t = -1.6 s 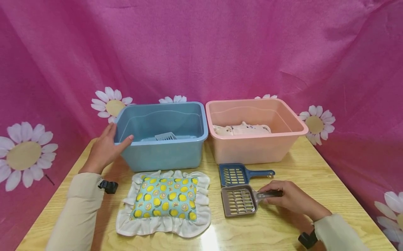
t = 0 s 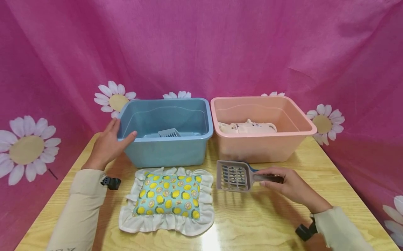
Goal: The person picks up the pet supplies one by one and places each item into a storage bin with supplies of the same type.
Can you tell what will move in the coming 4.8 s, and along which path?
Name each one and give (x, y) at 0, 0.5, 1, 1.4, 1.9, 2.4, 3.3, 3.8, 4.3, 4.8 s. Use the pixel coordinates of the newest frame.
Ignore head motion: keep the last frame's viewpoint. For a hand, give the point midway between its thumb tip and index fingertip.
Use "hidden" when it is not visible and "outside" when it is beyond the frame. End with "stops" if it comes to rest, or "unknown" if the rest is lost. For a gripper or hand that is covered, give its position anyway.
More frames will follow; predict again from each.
gray-brown litter scoop: (238, 176) (235, 171) (231, 164) (228, 159) (224, 151) (217, 142) (194, 121) (186, 115) (178, 112) (173, 114)
right hand: (258, 176) (258, 171) (255, 165) (252, 162) (249, 154) (242, 145) (219, 126) (211, 119) (203, 116) (197, 117)

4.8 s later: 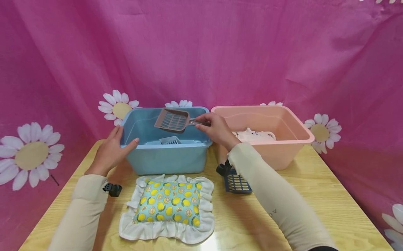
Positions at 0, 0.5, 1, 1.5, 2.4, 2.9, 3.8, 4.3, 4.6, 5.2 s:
gray-brown litter scoop: (175, 121) (171, 124) (169, 126) (169, 127) (172, 140) stops
dark blue litter scoop: (238, 184) (238, 184) (238, 184) (238, 184) (238, 184) (238, 184) (238, 184) (238, 184) (238, 184) (246, 172)
right hand: (198, 124) (193, 125) (190, 126) (189, 126) (192, 125) (208, 129) (252, 157) (257, 168) (259, 173) (261, 177)

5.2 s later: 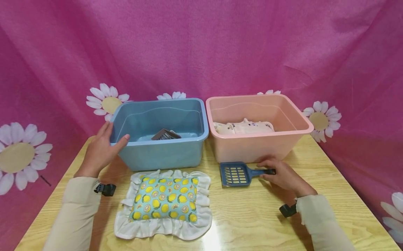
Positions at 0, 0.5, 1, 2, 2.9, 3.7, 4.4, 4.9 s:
dark blue litter scoop: (239, 174) (238, 174) (237, 175) (234, 173) (229, 170) (222, 176) (215, 166) (205, 140)
right hand: (258, 170) (258, 172) (258, 173) (256, 171) (253, 168) (249, 169) (243, 156) (234, 135)

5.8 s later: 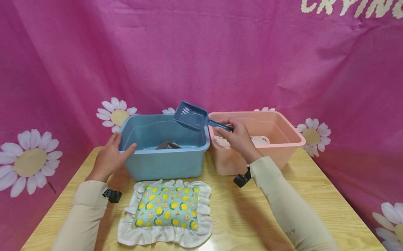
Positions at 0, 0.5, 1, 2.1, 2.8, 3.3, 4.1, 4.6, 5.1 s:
dark blue litter scoop: (195, 117) (186, 119) (180, 120) (169, 125) (168, 131) (168, 133) (168, 146) stops
right hand: (219, 127) (209, 126) (202, 125) (191, 126) (188, 130) (188, 131) (186, 129) (189, 128) (184, 147)

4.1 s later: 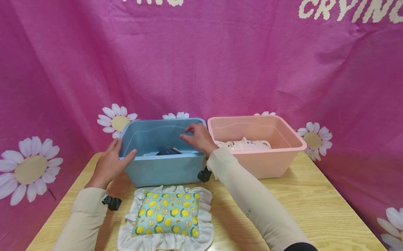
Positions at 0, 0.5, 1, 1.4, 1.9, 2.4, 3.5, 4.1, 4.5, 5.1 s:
lemon-print ruffled pillow: (167, 214) (167, 214) (167, 214) (167, 214) (167, 214) (167, 214) (182, 220) (196, 214) (204, 212) (210, 209)
right hand: (187, 134) (190, 133) (184, 151) (183, 171) (179, 195) (174, 210) (193, 216) (209, 211) (217, 207) (221, 204)

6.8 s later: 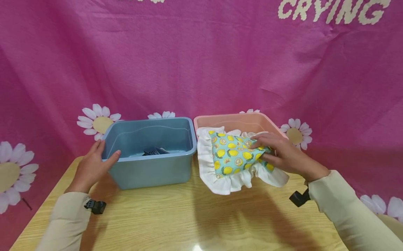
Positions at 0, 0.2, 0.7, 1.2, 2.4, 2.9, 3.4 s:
lemon-print ruffled pillow: (238, 154) (241, 142) (239, 135) (234, 132) (224, 136) stops
right hand: (256, 153) (257, 142) (252, 134) (247, 130) (231, 141) (232, 142) (229, 138)

